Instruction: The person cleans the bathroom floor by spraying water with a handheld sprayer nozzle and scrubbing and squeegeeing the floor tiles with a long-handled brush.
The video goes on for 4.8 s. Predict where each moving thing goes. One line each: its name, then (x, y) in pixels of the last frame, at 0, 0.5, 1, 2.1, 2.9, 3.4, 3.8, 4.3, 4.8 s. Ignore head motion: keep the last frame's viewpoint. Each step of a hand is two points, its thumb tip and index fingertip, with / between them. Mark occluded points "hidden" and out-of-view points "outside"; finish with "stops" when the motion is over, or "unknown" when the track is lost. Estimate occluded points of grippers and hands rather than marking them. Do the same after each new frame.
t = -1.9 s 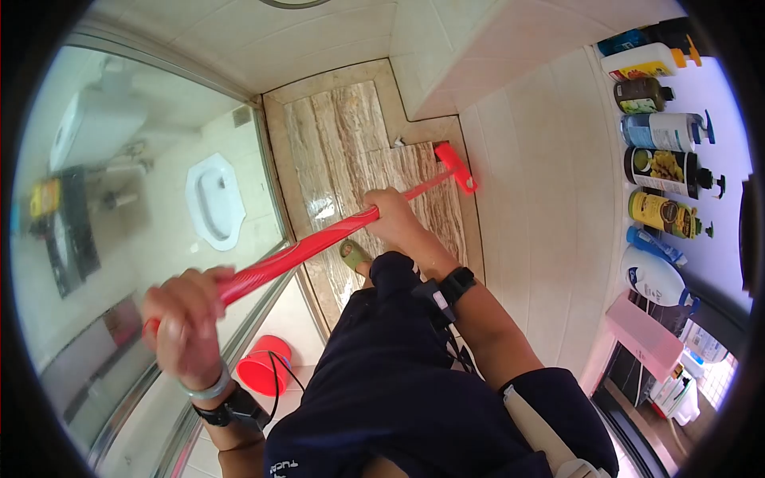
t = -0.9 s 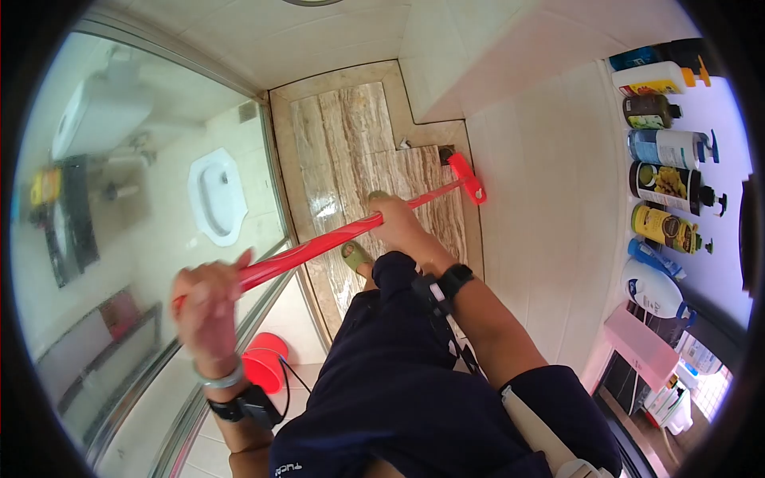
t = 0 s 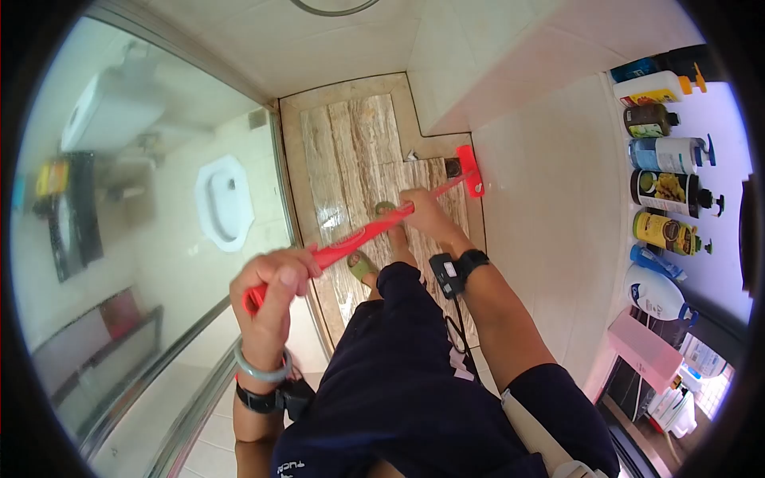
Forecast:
red long-handled scrub brush: (394, 216) (306, 274) (270, 282) (409, 213) (373, 188) (352, 197) (319, 227) (273, 221) (231, 150)
left hand: (290, 271)/(292, 290) (156, 415)/(172, 417) (205, 434)/(204, 426) (445, 321)/(445, 328) (429, 336)/(428, 346) (412, 371)/(411, 380) (358, 344)/(357, 352) (287, 351)/(288, 347) (160, 251)/(171, 272)
right hand: (398, 211)/(404, 208) (331, 267)/(331, 260) (287, 272)/(286, 261) (412, 201)/(409, 200) (396, 213)/(396, 209) (363, 227)/(364, 222) (330, 216)/(329, 211) (292, 213)/(287, 209) (289, 151)/(284, 146)

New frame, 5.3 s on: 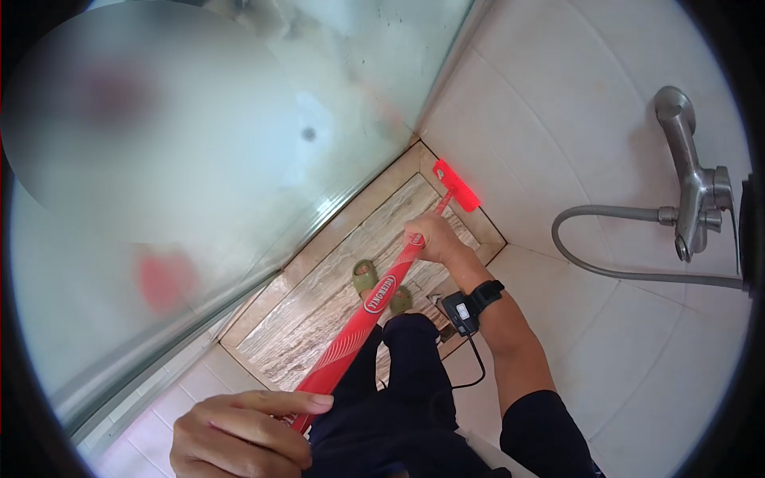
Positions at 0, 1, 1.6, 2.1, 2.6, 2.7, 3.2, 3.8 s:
red long-handled scrub brush: (412, 249) (446, 199) (469, 207) (491, 226) (473, 249) (465, 254) (461, 295) (426, 321)
right hand: (405, 246)/(412, 240) (427, 231)/(431, 226) (438, 231)/(441, 227) (455, 251)/(465, 248) (451, 272)/(457, 265) (440, 275)/(446, 266) (440, 308)/(447, 294) (422, 314)/(426, 305)

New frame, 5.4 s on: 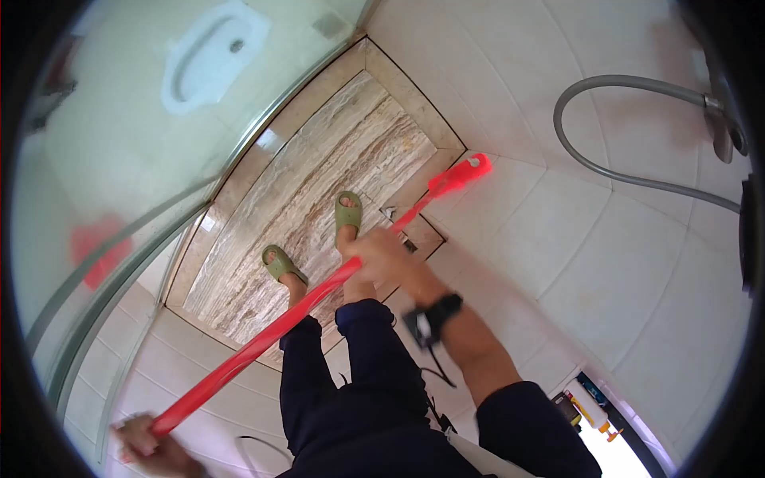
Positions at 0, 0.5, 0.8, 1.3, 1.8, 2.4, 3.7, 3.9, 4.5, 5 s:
red long-handled scrub brush: (348, 269) (528, 247) (617, 234) (634, 195) (643, 176) (599, 209) (362, 399) (505, 259) (599, 259) (408, 461)
right hand: (356, 267)/(359, 258) (437, 215)/(451, 218) (500, 201)/(506, 196) (521, 168)/(526, 166) (529, 147)/(534, 141) (490, 188)/(498, 185) (340, 314)/(347, 309) (430, 209)/(433, 205) (478, 200)/(483, 194) (348, 389)/(354, 383)

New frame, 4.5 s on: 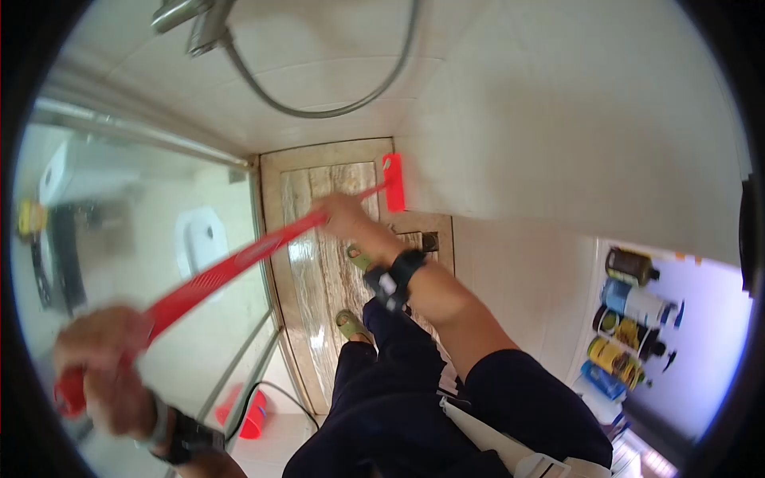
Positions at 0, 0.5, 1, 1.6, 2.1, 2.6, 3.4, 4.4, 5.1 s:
red long-handled scrub brush: (311, 221) (385, 411) (452, 382) (461, 392) (461, 361) (472, 390) (469, 409) (446, 463) (468, 466)
left hand: (103, 371)/(112, 352) outside outside outside outside outside outside outside outside
right hand: (318, 222)/(318, 217) (380, 378)/(385, 372) (433, 343)/(437, 341) (436, 361)/(441, 360) (432, 337)/(439, 334) (445, 373)/(447, 369) (440, 392)/(443, 386) (432, 437)/(436, 433) (447, 438)/(450, 437)

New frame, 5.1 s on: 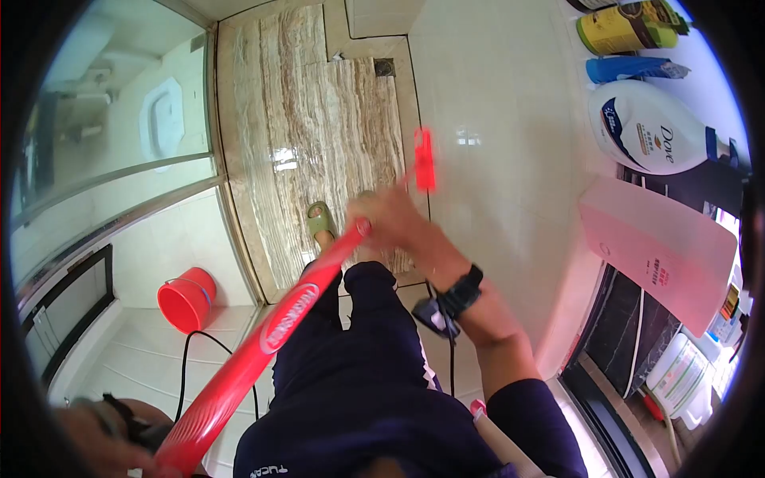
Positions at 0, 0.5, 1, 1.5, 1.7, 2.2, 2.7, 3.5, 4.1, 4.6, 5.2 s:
red long-handled scrub brush: (354, 235) (361, 306) (360, 281) (342, 299) (322, 342) (400, 360) (428, 373) (374, 392) (360, 420) (380, 410) (346, 380)
right hand: (355, 227)/(358, 223) (354, 305)/(362, 300) (353, 280)/(360, 275) (320, 256)/(326, 263) (298, 299)/(300, 302) (372, 316)/(377, 320) (398, 328)/(400, 332) (328, 348)/(332, 351) (310, 381)/(318, 382) (341, 370)/(349, 372) (322, 329)/(327, 327)

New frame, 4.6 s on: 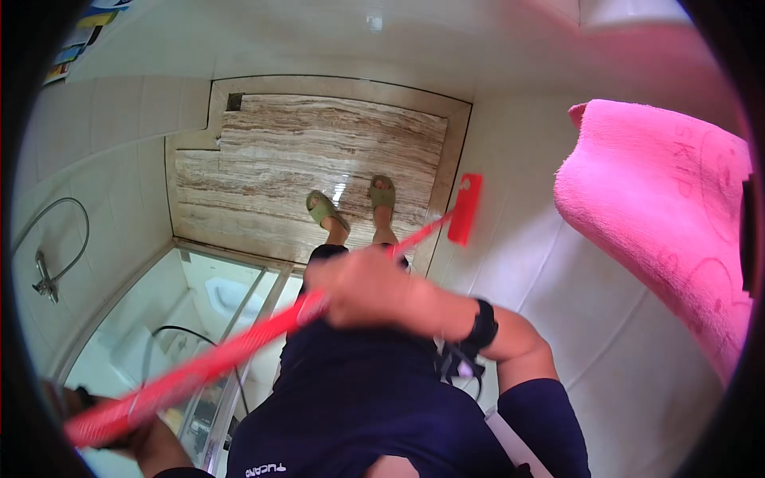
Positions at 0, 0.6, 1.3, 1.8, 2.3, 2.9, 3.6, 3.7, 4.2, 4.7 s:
red long-handled scrub brush: (311, 307) (261, 308) (227, 248) (251, 394) (308, 462) outside (345, 477) outside (399, 464) (398, 423)
right hand: (326, 292)/(331, 287) (329, 270)/(332, 264) (265, 277)/(272, 272) (290, 395)/(286, 381) (329, 457)/(326, 453) (305, 477)/(304, 474) (339, 464)/(336, 467) (338, 468)/(336, 473) (276, 404)/(275, 402) (283, 406)/(281, 400)

